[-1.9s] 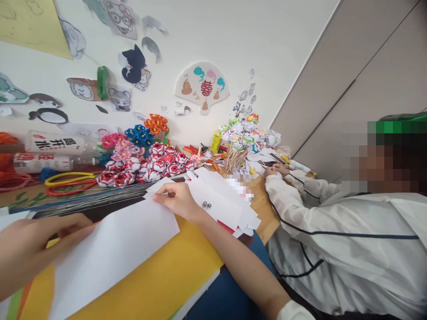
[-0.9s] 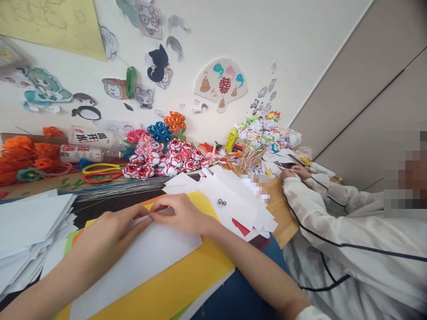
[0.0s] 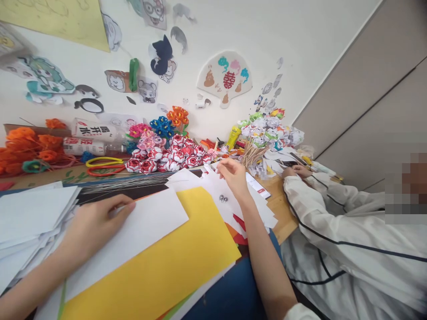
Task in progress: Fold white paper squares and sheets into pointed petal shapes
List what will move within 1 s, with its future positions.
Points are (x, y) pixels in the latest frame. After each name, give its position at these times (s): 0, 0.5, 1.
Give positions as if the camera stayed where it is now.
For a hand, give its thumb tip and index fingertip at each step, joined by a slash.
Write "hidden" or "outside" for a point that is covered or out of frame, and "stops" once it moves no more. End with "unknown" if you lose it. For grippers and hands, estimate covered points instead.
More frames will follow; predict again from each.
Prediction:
right hand: (220, 168)/(219, 170) (224, 205)/(223, 202) (223, 200)/(224, 202)

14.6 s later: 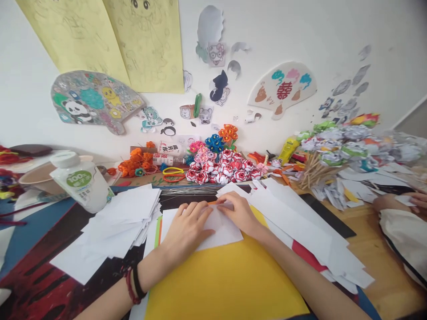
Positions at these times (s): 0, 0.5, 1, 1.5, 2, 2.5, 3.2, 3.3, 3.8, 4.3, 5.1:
white paper sheet: (207, 228) (205, 219) (209, 210) (202, 231) (206, 217) (213, 209) (211, 215) (211, 219) (209, 233) (217, 217) (196, 265)
left hand: (214, 229)/(215, 211) (214, 237)/(215, 234) (197, 205)/(197, 205) (189, 200)/(197, 193) (216, 229)/(215, 192) (220, 234)/(211, 186) (213, 218)/(208, 195) (210, 215)/(207, 199) (212, 214)/(208, 218) (187, 199)/(179, 212) (214, 217)/(214, 223)
right hand: (220, 206)/(217, 204) (229, 194)/(224, 193) (229, 202)/(222, 184) (222, 211)/(215, 206) (227, 197)/(221, 197) (234, 197)/(221, 193) (234, 199)/(226, 193) (234, 198)/(229, 193) (232, 199)/(233, 196) (241, 191)/(241, 189) (219, 216)/(222, 216)

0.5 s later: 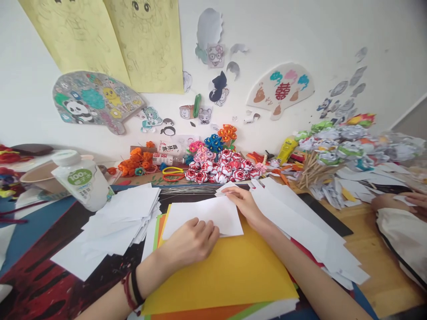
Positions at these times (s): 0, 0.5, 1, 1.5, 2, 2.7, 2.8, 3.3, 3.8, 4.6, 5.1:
white paper sheet: (204, 218) (208, 209) (201, 230) (204, 216) (212, 207) (210, 213) (209, 218) (207, 232) (216, 216) (195, 263) (228, 228)
left hand: (212, 234)/(213, 231) (196, 202)/(196, 202) (188, 197)/(196, 190) (214, 226)/(214, 190) (218, 231)/(209, 184) (211, 215)/(207, 192) (209, 212)/(206, 197) (210, 210)/(206, 214) (186, 196)/(178, 209) (212, 214)/(212, 220) (205, 214)/(203, 220)
right hand: (227, 192)/(223, 191) (227, 200)/(220, 182) (220, 208)/(213, 204) (225, 195)/(219, 195) (231, 195)/(219, 190) (232, 196)/(224, 191) (232, 196)/(227, 191) (230, 196)/(231, 194) (239, 189)/(239, 187) (217, 213)/(220, 214) (242, 193)/(246, 193)

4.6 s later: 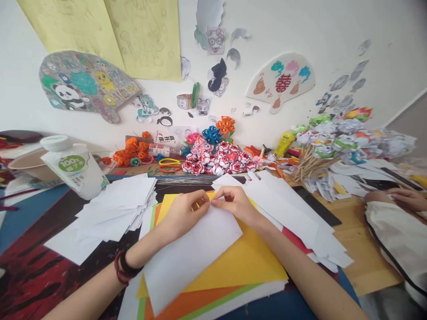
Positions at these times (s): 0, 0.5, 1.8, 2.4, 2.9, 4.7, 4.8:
white paper sheet: (190, 251) (223, 218) (217, 246) (206, 232) (174, 195) (207, 204) (209, 208)
left hand: (207, 203)/(208, 209) (200, 202)/(199, 208) (203, 209)/(201, 221) (196, 198)/(196, 205) (175, 172)/(173, 179) (192, 182)/(190, 189) (195, 186)/(195, 190)
right hand: (213, 201)/(216, 202) (238, 183)/(241, 183) (214, 211)/(213, 217) (223, 209)/(225, 213) (230, 184)/(223, 184) (233, 181)/(233, 169) (231, 181)/(232, 170)

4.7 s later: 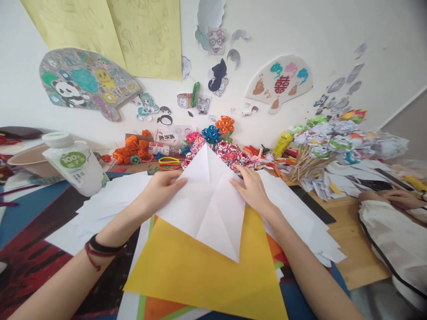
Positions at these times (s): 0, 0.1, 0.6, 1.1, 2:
white paper sheet: (207, 201) (208, 205) (210, 216) (225, 176) (211, 150)
yellow paper sheet: (206, 265) (206, 265) (206, 265) (204, 255) (202, 238)
right hand: (232, 179)/(233, 168) (231, 179)/(231, 168) (231, 178)/(228, 181) (256, 164)/(254, 164) (228, 140)/(227, 144)

